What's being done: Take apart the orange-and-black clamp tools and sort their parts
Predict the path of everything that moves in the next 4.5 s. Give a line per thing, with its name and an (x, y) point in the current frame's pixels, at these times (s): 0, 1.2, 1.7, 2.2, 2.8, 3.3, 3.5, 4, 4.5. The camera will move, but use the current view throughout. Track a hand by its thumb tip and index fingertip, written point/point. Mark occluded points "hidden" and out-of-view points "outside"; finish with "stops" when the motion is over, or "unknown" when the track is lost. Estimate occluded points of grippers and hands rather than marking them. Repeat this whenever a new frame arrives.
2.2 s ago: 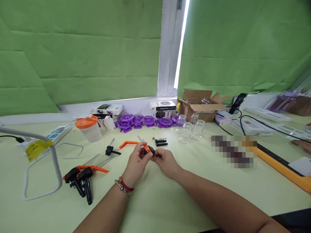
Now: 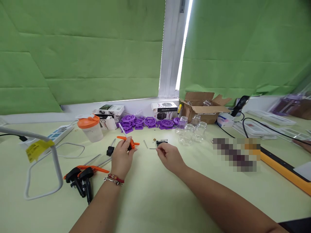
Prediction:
black clamp head with metal rod: (129, 146) (135, 144) (139, 159) (117, 151) (122, 152) (112, 151) (111, 151) (114, 149) (114, 149)
orange bent lever: (129, 141) (135, 139) (149, 129) (129, 145) (126, 144) stops
black clamp head with metal rod: (86, 173) (86, 173) (86, 173) (86, 173) (86, 173) (86, 173) (86, 173) (94, 169) (137, 155)
orange bent lever: (98, 169) (98, 169) (98, 169) (98, 169) (98, 169) (98, 169) (98, 169) (104, 164) (141, 150)
black plastic tube: (89, 193) (89, 193) (89, 193) (89, 193) (89, 193) (89, 193) (89, 193) (97, 193) (141, 175)
small metal pin: (153, 149) (145, 146) (145, 146) (145, 146) (145, 146) (145, 146) (145, 146) (145, 146) hidden
left hand: (134, 147)/(134, 136) (135, 145)/(134, 136) (140, 151)/(141, 147) (118, 143)/(119, 146) (107, 158)/(101, 158) (87, 164)/(87, 167) (95, 167)/(90, 168) (101, 168)/(96, 166) (147, 155)/(139, 149)
right hand: (158, 150)/(157, 152) (140, 143)/(136, 136) (157, 134)/(154, 138) (134, 144)/(133, 144) (129, 152)/(129, 155) (115, 153)/(118, 152) (116, 158)/(115, 145) (127, 154)/(127, 151) (148, 152)/(149, 159)

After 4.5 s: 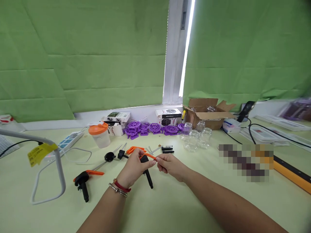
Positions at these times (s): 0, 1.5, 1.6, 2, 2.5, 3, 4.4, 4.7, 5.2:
black clamp head with metal rod: (144, 160) (152, 148) (152, 149) (152, 150) (150, 151) (152, 154) (152, 156) stops
orange bent lever: (148, 155) (152, 145) (151, 145) (151, 146) hidden hidden hidden hidden hidden
black plastic tube: (149, 179) (160, 163) (160, 164) (161, 164) (160, 164) (160, 166) stops
left hand: (154, 159)/(146, 154) (161, 169)/(150, 143) (161, 168)/(151, 144) (164, 169)/(150, 145) (165, 168)/(151, 148) (164, 170)/(154, 151) (164, 170)/(154, 159) (163, 170)/(154, 159) (164, 173)/(152, 158)
right hand: (155, 157)/(156, 164) (162, 163)/(161, 172) (162, 163)/(160, 172) (162, 163)/(158, 170) (161, 162)/(159, 169) (163, 162)/(158, 159) (164, 167)/(156, 163) (164, 168)/(156, 163) (168, 170)/(164, 165)

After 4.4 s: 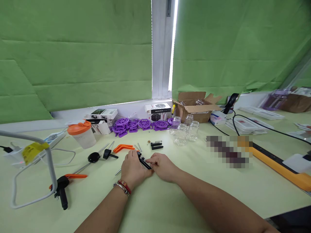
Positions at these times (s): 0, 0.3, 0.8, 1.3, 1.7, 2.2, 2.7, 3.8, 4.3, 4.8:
black clamp head with metal rod: (138, 154) (138, 154) (138, 154) (136, 155) (136, 155) (136, 155) (130, 158) stops
black plastic tube: (146, 164) (146, 164) (146, 165) (144, 167) (143, 168) (141, 164) (161, 161) (159, 151) stops
left hand: (151, 168)/(141, 157) (151, 168)/(141, 157) (152, 171)/(139, 157) (151, 173)/(138, 157) (152, 174)/(137, 156) (150, 172)/(136, 156) (145, 163)/(136, 149) (149, 160)/(151, 158) stops
right hand: (152, 165)/(143, 161) (152, 166)/(144, 161) (156, 167)/(152, 162) (154, 163)/(150, 164) (149, 146)/(145, 146) (143, 170)/(143, 167) (162, 164)/(161, 160) (161, 152)/(159, 150) (158, 152)/(157, 150) (155, 158)/(150, 160)

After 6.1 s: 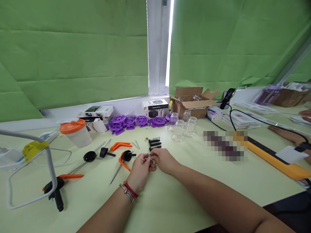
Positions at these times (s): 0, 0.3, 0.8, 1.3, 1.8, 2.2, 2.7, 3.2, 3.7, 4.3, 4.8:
black clamp head with metal rod: (127, 155) (127, 155) (127, 155) (127, 155) (127, 155) (127, 155) (127, 155) (127, 155) (128, 155) (136, 155) (138, 154)
orange bent lever: (121, 161) (121, 161) (121, 161) (121, 161) (121, 161) (121, 161) (121, 161) (121, 161) (128, 169) (134, 164) (133, 162)
small metal spring: (151, 158) (150, 153) (160, 140) (160, 139) stops
left hand: (151, 159)/(152, 157) (152, 164)/(151, 159) (152, 158)/(153, 152) (152, 158)/(153, 164) (151, 158)/(153, 165) (151, 158)/(152, 164) (150, 159)/(152, 166) (149, 161)/(150, 166) (122, 152)/(125, 156) (135, 161)/(131, 156) (134, 156)/(140, 154)
right hand: (154, 157)/(151, 159) (152, 155)/(151, 157) (159, 143)/(158, 143) (165, 137)/(162, 138) (159, 141)/(156, 142) (158, 150)/(156, 154) (155, 146)/(154, 148) (153, 137)/(152, 138) (133, 147)/(139, 152) (137, 156)/(139, 158) (141, 150)/(143, 156)

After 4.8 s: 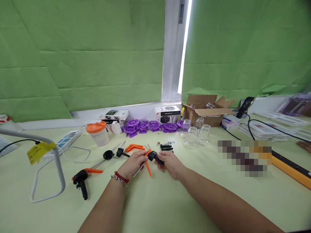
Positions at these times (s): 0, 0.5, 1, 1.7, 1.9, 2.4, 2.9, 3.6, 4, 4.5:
black clamp head with metal rod: (152, 156) (153, 159) (153, 165) (153, 163) (156, 171) (139, 169) (134, 148) (142, 152) (153, 140) (148, 144)
orange bent lever: (147, 164) (147, 164) (147, 162) (155, 159) (160, 168) (129, 175) (132, 158) (138, 161) (123, 152) (132, 151)
small metal pin: hidden hidden hidden hidden (160, 164) (146, 158) (149, 154) (147, 153) stops
left hand: (149, 158)/(154, 156) (152, 154)/(154, 160) (158, 170)/(157, 167) (159, 163)/(160, 166) (161, 175)/(161, 177) (139, 170)/(145, 171) (132, 142)/(135, 147) (144, 156)/(142, 150) (128, 144)/(126, 149) (134, 151)/(132, 148)
right hand: (155, 153)/(156, 159) (155, 163)/(158, 166) (158, 177)/(151, 159) (156, 162)/(152, 154) (154, 161)/(158, 164) (147, 149)/(152, 156) (146, 147)/(146, 148) (140, 151)/(142, 149) (153, 141)/(153, 138) (148, 146)/(146, 142)

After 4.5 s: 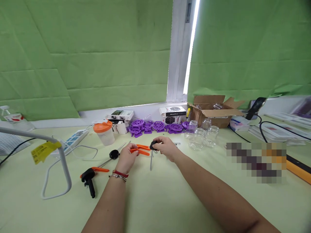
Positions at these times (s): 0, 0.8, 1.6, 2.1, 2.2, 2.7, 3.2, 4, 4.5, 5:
black clamp head with metal rod: (154, 145) (161, 174) (127, 172) (116, 162) stops
orange bent lever: (138, 151) (144, 149) (139, 152) stops
orange-and-black clamp tool: (88, 175) (88, 175) (90, 175) (66, 206) (66, 209) (160, 166) (168, 166) (163, 159) (160, 152) (162, 152)
left hand: (140, 151)/(138, 148) (143, 156)/(142, 147) (97, 172)/(93, 170) (76, 201)/(67, 206) (83, 201)/(73, 204) (165, 169)/(160, 162) (173, 171)/(166, 158) (159, 153)/(160, 153) (164, 158)/(156, 148) (173, 171)/(156, 143)
right hand: (154, 146)/(152, 142) (165, 183)/(157, 171) (127, 180)/(125, 171) (122, 175)/(123, 164) (126, 175)/(126, 167) (172, 153)/(174, 160) (171, 170)/(169, 169) (170, 162)/(171, 161) (168, 162)/(170, 169) (169, 163)/(166, 171)

